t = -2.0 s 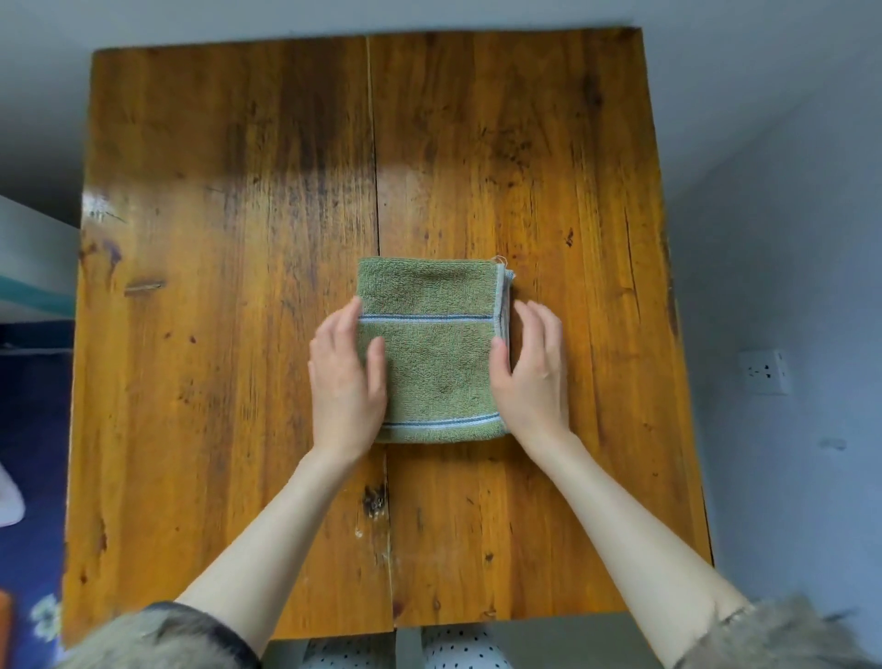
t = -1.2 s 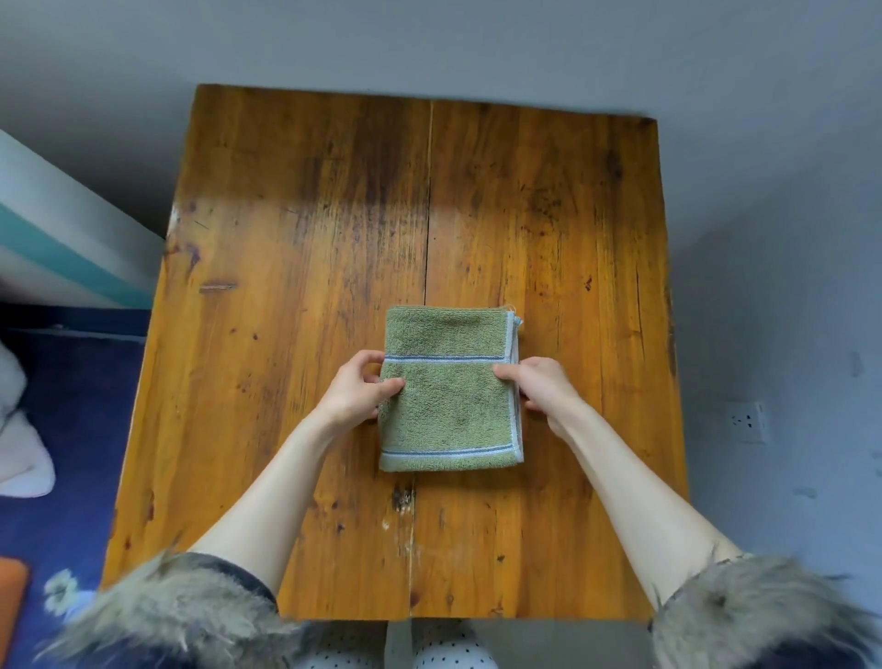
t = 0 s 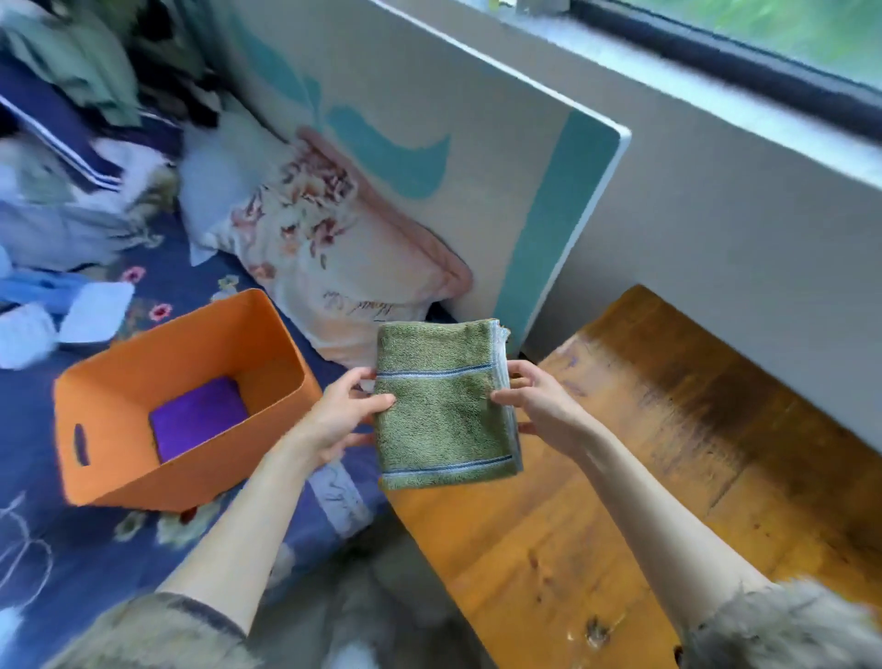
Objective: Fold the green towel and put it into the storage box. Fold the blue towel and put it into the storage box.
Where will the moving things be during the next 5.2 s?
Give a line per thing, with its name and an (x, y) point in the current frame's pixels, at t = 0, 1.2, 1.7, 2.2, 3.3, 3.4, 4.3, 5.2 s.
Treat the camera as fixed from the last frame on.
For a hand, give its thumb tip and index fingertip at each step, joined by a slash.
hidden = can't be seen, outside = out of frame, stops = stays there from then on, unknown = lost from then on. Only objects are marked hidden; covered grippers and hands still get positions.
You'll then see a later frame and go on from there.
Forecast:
green striped towel: (445, 403) (272, 394) (270, 393) (284, 406) (284, 406) (284, 406) hidden hidden
left hand: (393, 401)/(392, 379) (235, 400)/(230, 392) (232, 398)/(229, 389) (265, 423)/(245, 375) (191, 281)/(197, 257) (216, 283)/(227, 254) unknown
right hand: (492, 398)/(488, 372) (277, 367)/(281, 351) (277, 372)/(269, 344) (304, 396)/(275, 360) (272, 287)/(297, 257) (301, 298)/(334, 266) unknown

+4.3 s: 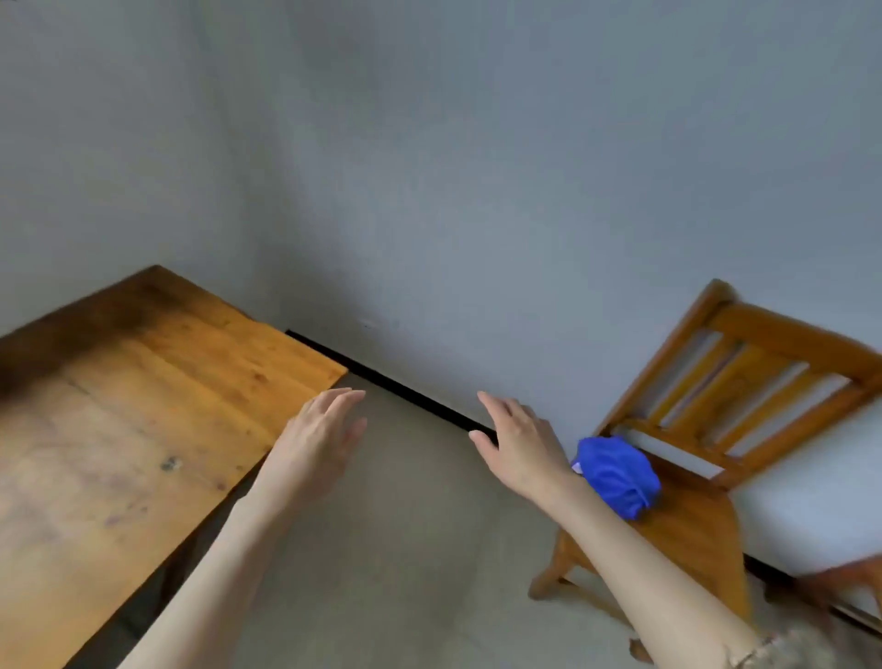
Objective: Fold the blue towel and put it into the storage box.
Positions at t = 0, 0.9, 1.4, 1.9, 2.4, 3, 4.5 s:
blue towel: (617, 476) (617, 476) (617, 476) (623, 480) (641, 442) (639, 337) (165, 395)
left hand: (366, 418)/(361, 392) (608, 440)/(608, 435) (605, 448)/(609, 443) (609, 455)/(606, 455) (659, 396)/(653, 408) (612, 298)/(617, 300) outside/(2, 412)
right hand: (474, 424)/(481, 386) (669, 448)/(676, 441) (636, 459)/(637, 461) (633, 479)/(629, 488) (648, 420)/(634, 405) (658, 267)/(650, 274) (215, 259)/(213, 271)

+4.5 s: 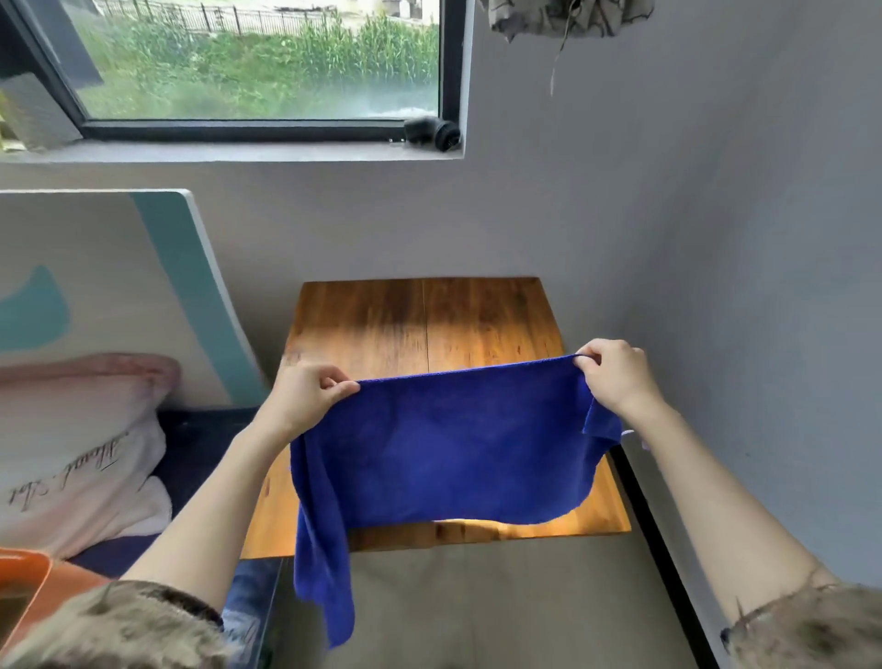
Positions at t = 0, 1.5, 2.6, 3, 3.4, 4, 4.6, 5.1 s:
blue towel: (448, 448) (457, 386) (409, 377) (405, 381) (389, 378) (388, 383) (399, 392) (415, 392)
left hand: (356, 381)/(352, 389) (379, 426)/(363, 418) (293, 375)/(277, 366) (283, 404)/(272, 403) (240, 383)/(231, 380) (301, 435)/(294, 392) (374, 412)/(364, 386) (429, 440)/(417, 389)
right hand: (586, 353)/(574, 361) (434, 426)/(433, 385) (375, 389)/(386, 370) (359, 380)/(360, 370) (366, 384)/(360, 368) (350, 379)/(357, 348) (423, 393)/(446, 360) (478, 408)/(500, 372)

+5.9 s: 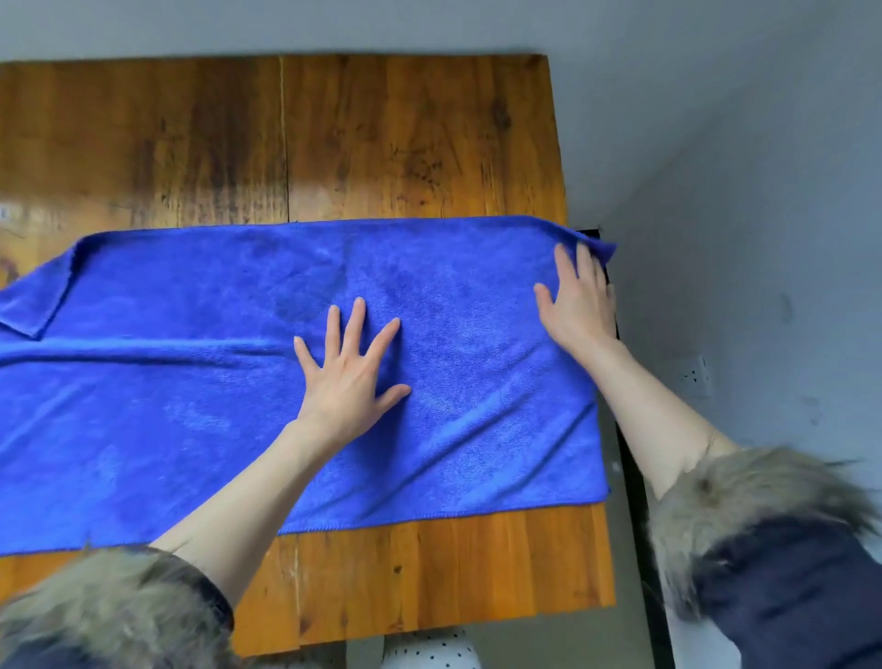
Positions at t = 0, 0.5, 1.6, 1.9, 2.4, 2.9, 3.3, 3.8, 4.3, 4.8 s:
blue towel: (283, 375) (294, 377) (317, 363) (319, 365) (297, 364) (297, 364) (297, 364) (330, 354) (329, 354) (289, 360)
left hand: (407, 384)/(393, 316) (326, 320)/(303, 272) (42, 270)/(18, 230) (90, 305)/(94, 273) (90, 268)/(77, 228) (386, 394)/(390, 358) (498, 430)/(497, 385) (516, 425)/(522, 396) (579, 445)/(574, 423) (461, 394)/(458, 396)
right hand: (542, 283)/(564, 245) (459, 290)/(477, 246) (217, 327)/(233, 284) (220, 326)/(233, 282) (212, 326)/(228, 282) (472, 392)/(482, 358) (607, 454)/(592, 468) (619, 448)/(614, 438) (614, 428)/(608, 424) (607, 283)/(589, 303)

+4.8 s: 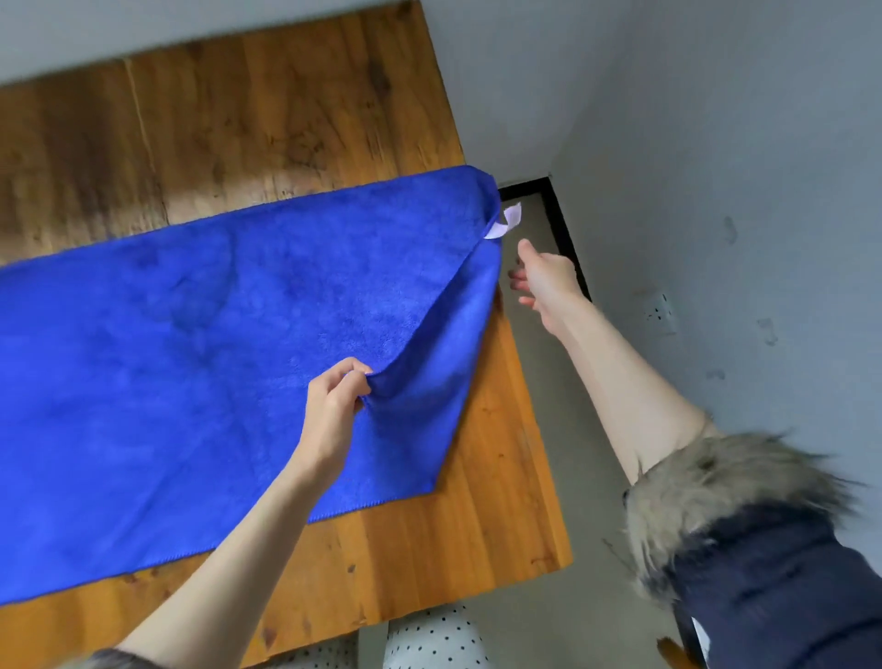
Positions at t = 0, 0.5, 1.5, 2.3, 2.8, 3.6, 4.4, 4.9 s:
blue towel: (220, 379) (209, 386) (134, 411) (201, 387) (266, 424) (321, 442) stops
left hand: (367, 390)/(364, 393) (341, 378)/(341, 393) outside outside (2, 410)/(18, 415) (55, 383)/(68, 382) (35, 396)/(28, 395) (30, 403)/(21, 408)
right hand: (522, 241)/(509, 265) (480, 182)/(484, 185) outside (16, 348)/outside (224, 368)/(242, 316) (332, 294)/(338, 287) (251, 268)/(258, 267) (244, 263)/(252, 266)

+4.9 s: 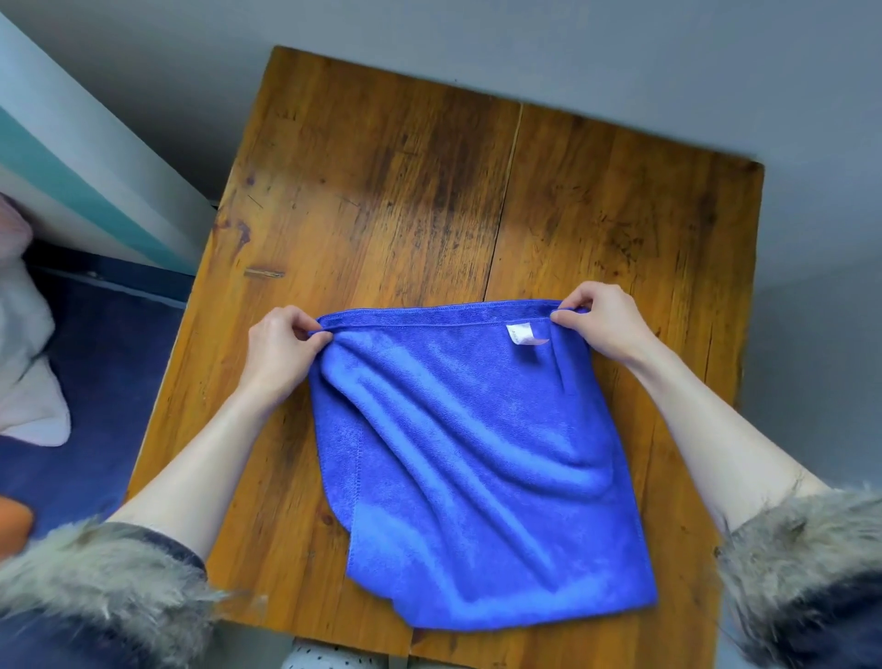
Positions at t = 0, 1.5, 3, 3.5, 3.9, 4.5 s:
blue towel: (475, 462) hidden (579, 461) (483, 387) (476, 360) (475, 347)

